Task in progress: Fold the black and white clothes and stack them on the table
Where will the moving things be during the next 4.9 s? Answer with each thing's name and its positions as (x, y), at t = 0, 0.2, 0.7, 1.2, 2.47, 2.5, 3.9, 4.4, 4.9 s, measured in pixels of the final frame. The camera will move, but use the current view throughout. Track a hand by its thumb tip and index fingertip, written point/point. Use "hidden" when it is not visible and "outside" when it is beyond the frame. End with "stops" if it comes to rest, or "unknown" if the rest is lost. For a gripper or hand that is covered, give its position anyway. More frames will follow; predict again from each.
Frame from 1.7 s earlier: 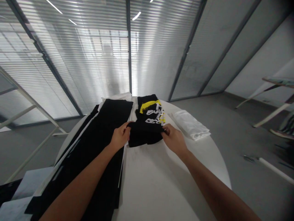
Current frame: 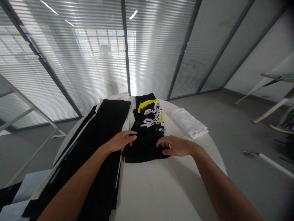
left hand: (135, 136)/(137, 134) (137, 140)/(138, 132) (129, 132)/(135, 132) (129, 143)/(137, 132) (127, 147)/(133, 145) (127, 144)/(133, 142) (124, 149)/(127, 149) (129, 146)/(133, 140) (130, 143)/(135, 136)
right hand: (164, 153)/(157, 148) (160, 150)/(158, 150) (164, 155)/(160, 152) (161, 150)/(162, 148) (161, 137)/(158, 131) (162, 135)/(159, 129) (170, 161)/(165, 164) (154, 157)/(155, 156) (163, 142)/(160, 139)

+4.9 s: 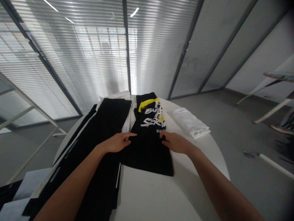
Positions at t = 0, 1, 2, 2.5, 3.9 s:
black T-shirt with yellow and white print: (149, 130) (150, 126) (150, 145) (151, 155) (153, 170)
left hand: (131, 142)/(136, 135) (133, 139)/(137, 139) (130, 147)/(140, 147) (133, 139)/(135, 129) (135, 140)/(137, 136)
right hand: (164, 142)/(161, 138) (167, 131)/(162, 129) (172, 154)/(164, 159) (164, 133)/(164, 130) (165, 135)/(165, 138)

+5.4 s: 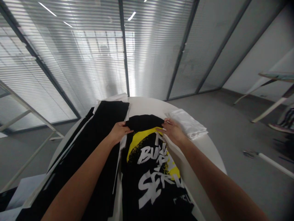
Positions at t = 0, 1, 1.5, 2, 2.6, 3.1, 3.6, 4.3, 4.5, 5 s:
black T-shirt with yellow and white print: (151, 171) (152, 174) (152, 175) (152, 175) (151, 174) (152, 175) (151, 174) (151, 174) (152, 172) (149, 165)
left hand: (132, 130)/(132, 126) (133, 129)/(134, 125) (130, 130)/(129, 124) (132, 135)/(134, 129) (131, 141)/(131, 133) (135, 135)/(131, 131) (132, 133)/(131, 131) (132, 133)/(132, 130) (132, 130)/(132, 126) (131, 125)/(132, 120)
right hand: (163, 124)/(165, 121) (155, 132)/(156, 127) (158, 130)/(159, 126) (162, 131)/(160, 126) (155, 143)/(151, 133) (157, 135)/(155, 127) (160, 130)/(158, 126) (160, 129)/(159, 127) (161, 125)/(160, 124) (166, 120)/(168, 119)

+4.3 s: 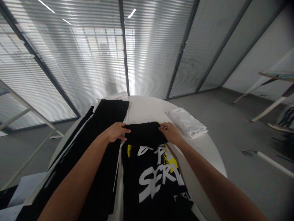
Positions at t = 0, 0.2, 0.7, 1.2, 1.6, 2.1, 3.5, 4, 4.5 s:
black T-shirt with yellow and white print: (152, 173) (152, 170) (149, 163) (148, 162) (148, 162) (146, 162) (147, 169) stops
left hand: (133, 131)/(133, 129) (132, 129)/(132, 125) (132, 124)/(132, 119) (133, 121)/(132, 118) (132, 123)/(132, 121) (132, 119)/(131, 119) (128, 132)/(134, 127) (143, 135)/(144, 125) (137, 132)/(135, 124)
right hand: (160, 128)/(159, 126) (162, 124)/(161, 123) (167, 119)/(168, 118) (166, 121)/(164, 117) (170, 119)/(168, 117) (173, 118)/(173, 117) (158, 130)/(158, 129) (153, 132)/(150, 124) (152, 134)/(149, 126)

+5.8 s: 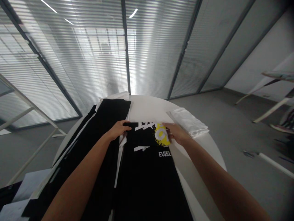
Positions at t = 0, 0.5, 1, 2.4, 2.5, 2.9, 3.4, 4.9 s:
black T-shirt with yellow and white print: (147, 168) (148, 161) (148, 146) (148, 151) (148, 151) (148, 150) (148, 149) (147, 141)
left hand: (132, 129)/(133, 124) (132, 125)/(132, 120) (128, 127)/(131, 122) (146, 135)/(144, 126) (146, 135)/(144, 126) (138, 130)/(136, 125) (133, 128)/(132, 128) (146, 135)/(145, 126)
right hand: (162, 124)/(161, 128) (160, 126)/(160, 124) (163, 126)/(161, 121) (149, 135)/(146, 127) (150, 134)/(147, 127) (155, 130)/(155, 124) unknown

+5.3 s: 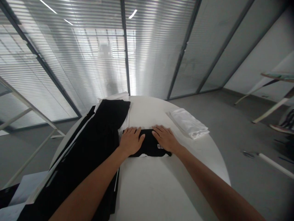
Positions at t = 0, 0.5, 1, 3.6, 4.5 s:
black T-shirt with yellow and white print: (147, 143) (147, 143) (147, 143) (187, 119) (186, 118)
left hand: (144, 135)/(141, 128) (136, 131)/(134, 132) (134, 129)/(133, 130) (117, 126)/(117, 124) (116, 126)/(116, 124)
right hand: (154, 134)/(152, 128) (163, 129)/(162, 121) (159, 130)/(157, 124) (195, 125)/(205, 121) (171, 126)/(170, 121)

